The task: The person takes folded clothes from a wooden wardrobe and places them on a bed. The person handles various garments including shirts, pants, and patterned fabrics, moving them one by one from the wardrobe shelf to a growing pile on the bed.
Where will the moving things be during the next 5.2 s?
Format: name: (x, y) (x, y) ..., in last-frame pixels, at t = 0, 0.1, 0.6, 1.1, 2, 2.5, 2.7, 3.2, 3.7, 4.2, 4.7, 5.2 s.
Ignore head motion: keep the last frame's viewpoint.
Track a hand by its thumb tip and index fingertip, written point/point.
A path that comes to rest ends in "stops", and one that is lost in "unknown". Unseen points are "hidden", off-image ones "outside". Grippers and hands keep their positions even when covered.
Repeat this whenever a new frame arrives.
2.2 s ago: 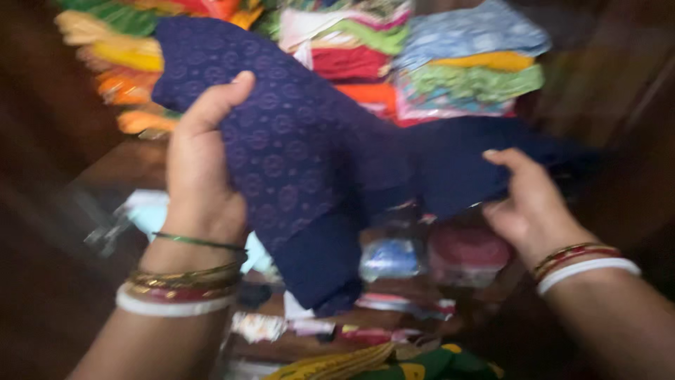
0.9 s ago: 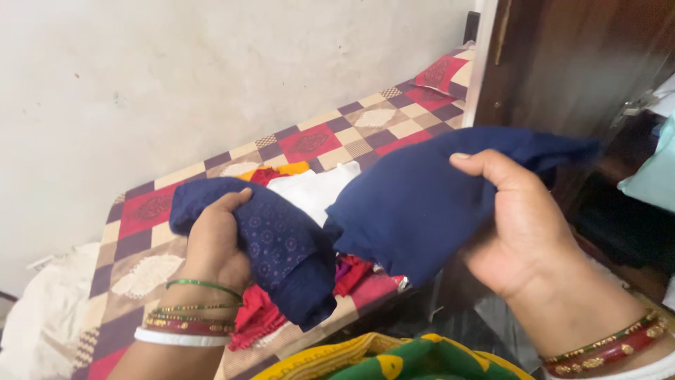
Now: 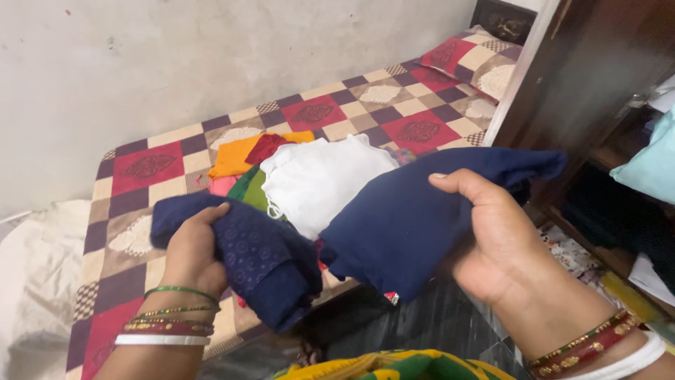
navy garment with circle pattern: (248, 251) (216, 243) (156, 211) (119, 206) (119, 206) (119, 206) (119, 206) (119, 206) hidden hidden hidden hidden
plain navy garment: (411, 216) (393, 210) (296, 166) (279, 169) (237, 192) (162, 174) (156, 165) (168, 211) (168, 211) hidden hidden hidden
left hand: (226, 206)/(236, 208) (209, 210)/(217, 210) (195, 215)/(196, 217) (184, 299)/(177, 296) (211, 201)/(228, 199) (165, 175)/(166, 174) (152, 182)/(156, 178) (226, 264)/(219, 264) (357, 154)/(352, 155) outside outside outside
right hand: (442, 177)/(421, 181) (421, 174)/(403, 177) (329, 138)/(320, 140) (304, 139)/(298, 141) (277, 185)/(271, 189) (282, 177)/(279, 184) (287, 174)/(285, 179) (316, 176)/(315, 178) (449, 193)/(440, 196) outside outside unknown

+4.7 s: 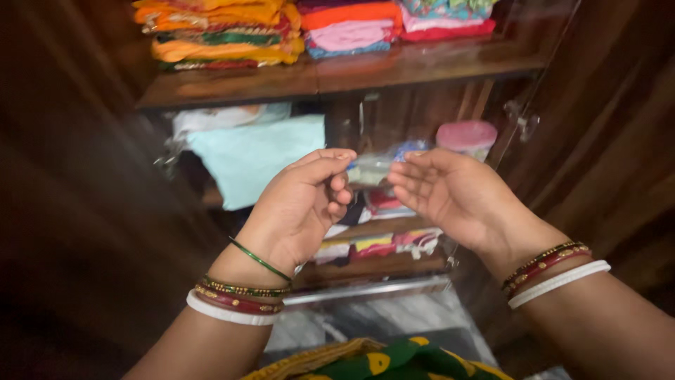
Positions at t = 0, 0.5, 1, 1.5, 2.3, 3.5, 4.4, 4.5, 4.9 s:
blue garment with white flowers: hidden outside outside outside outside outside outside outside (462, 61)
left hand: (342, 157)/(349, 157) (355, 73)/(353, 77) (341, 84)/(336, 95) (403, 46)/(397, 53) outside outside (434, 64)/(432, 72) (441, 67)/(437, 77) (476, 19)/(471, 45)
right hand: (419, 155)/(412, 160) (470, 27)/(460, 29) (476, 7)/(471, 9) (446, 63)/(457, 31) (469, 61)/(486, 18) (463, 68)/(473, 29) (514, 27)/(480, 35) (485, 50)/(471, 54) (479, 70)/(469, 72)

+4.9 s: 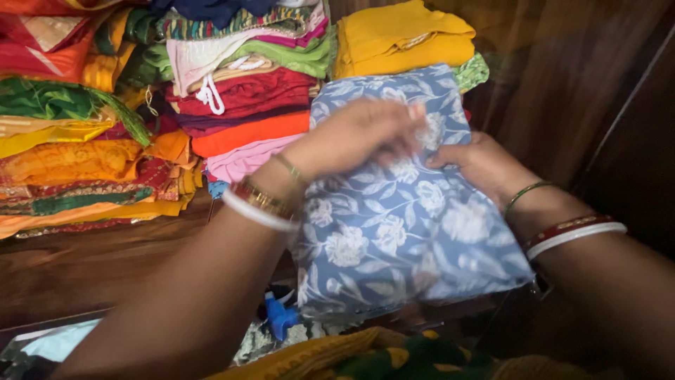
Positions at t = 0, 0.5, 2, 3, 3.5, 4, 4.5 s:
blue garment with white flowers: (401, 201) (416, 198) (422, 207) outside hidden hidden hidden
plain yellow garment: (403, 40) (418, 32) (262, 177) hidden hidden hidden hidden
left hand: (412, 116)/(414, 140) (422, 71)/(411, 37) (192, 179)/(230, 165) outside unknown
right hand: (434, 157)/(422, 154) (451, 157)/(437, 161) (459, 157)/(455, 150) (390, 365)/(383, 359) outside unknown

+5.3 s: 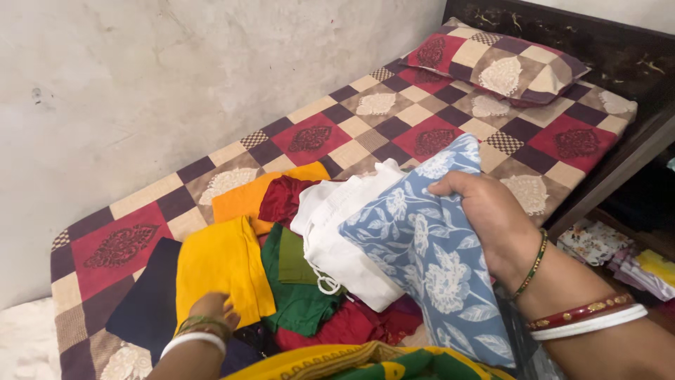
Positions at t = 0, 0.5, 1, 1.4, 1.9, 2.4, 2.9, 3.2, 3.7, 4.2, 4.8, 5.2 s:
blue garment with white flowers: (438, 243) (426, 236) (332, 235) (191, 140) (250, 220) (250, 220) hidden hidden hidden hidden hidden hidden
left hand: (225, 279)/(227, 281) (322, 198)/(380, 203) (294, 184)/(307, 182) (167, 133)/(181, 125) (278, 235)/(282, 234) (500, 179)/(507, 164) outside unknown
right hand: (437, 186)/(426, 193) (441, 168)/(425, 176) (427, 204)/(414, 213) (434, 209)/(418, 216) (461, 221)/(438, 223) outside/(633, 247) outside unknown

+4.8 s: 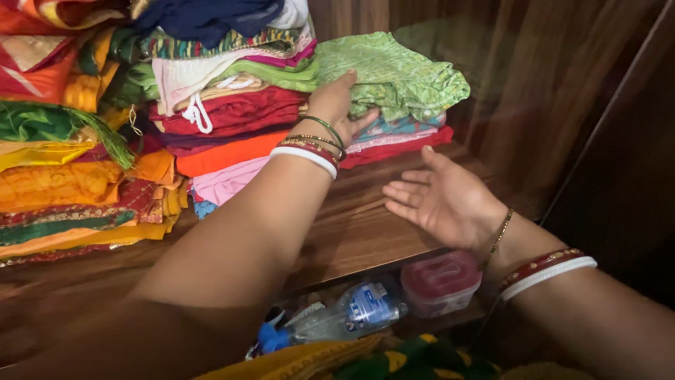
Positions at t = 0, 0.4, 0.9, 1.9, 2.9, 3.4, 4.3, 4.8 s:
light green patterned garment: (390, 76) (407, 80) (371, 133) (375, 152) (377, 176) (382, 224) (381, 220) (372, 217)
turquoise garment with red flowers: (399, 126) (399, 126) (399, 126) (399, 126) (399, 126) (399, 126) (367, 89) (370, 81)
left hand: (355, 73)/(359, 77) (364, 77)/(367, 69) (343, 183)/(340, 168) (315, 110)/(310, 108) (333, 185)/(350, 188) (354, 215)/(359, 202) (325, 77)/(337, 94) (349, 62)/(360, 66)
right hand: (428, 149)/(404, 177) (437, 140)/(402, 176) (406, 138)/(387, 141) (406, 175)/(384, 162) (502, 138)/(425, 152) (432, 189)/(402, 189) (436, 188)/(403, 183) (427, 185)/(404, 179)

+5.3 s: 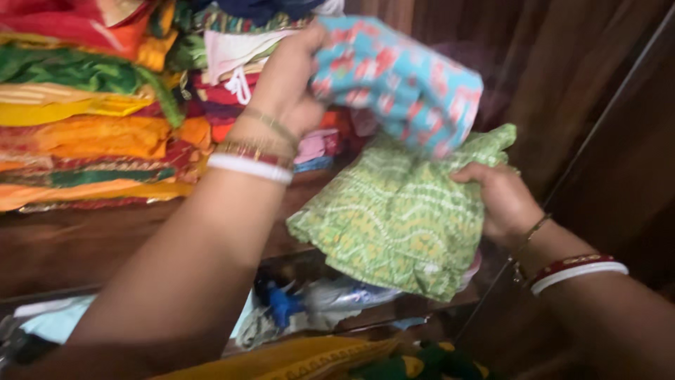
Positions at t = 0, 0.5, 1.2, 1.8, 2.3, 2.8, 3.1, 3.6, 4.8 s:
light green patterned garment: (401, 211) (452, 218) outside hidden hidden hidden hidden hidden outside
turquoise garment with red flowers: (399, 84) (304, 246) hidden hidden hidden hidden hidden hidden hidden
left hand: (331, 34)/(347, 32) (224, 231)/(221, 219) outside unknown
right hand: (457, 173)/(443, 168) (460, 199)/(450, 187) outside unknown

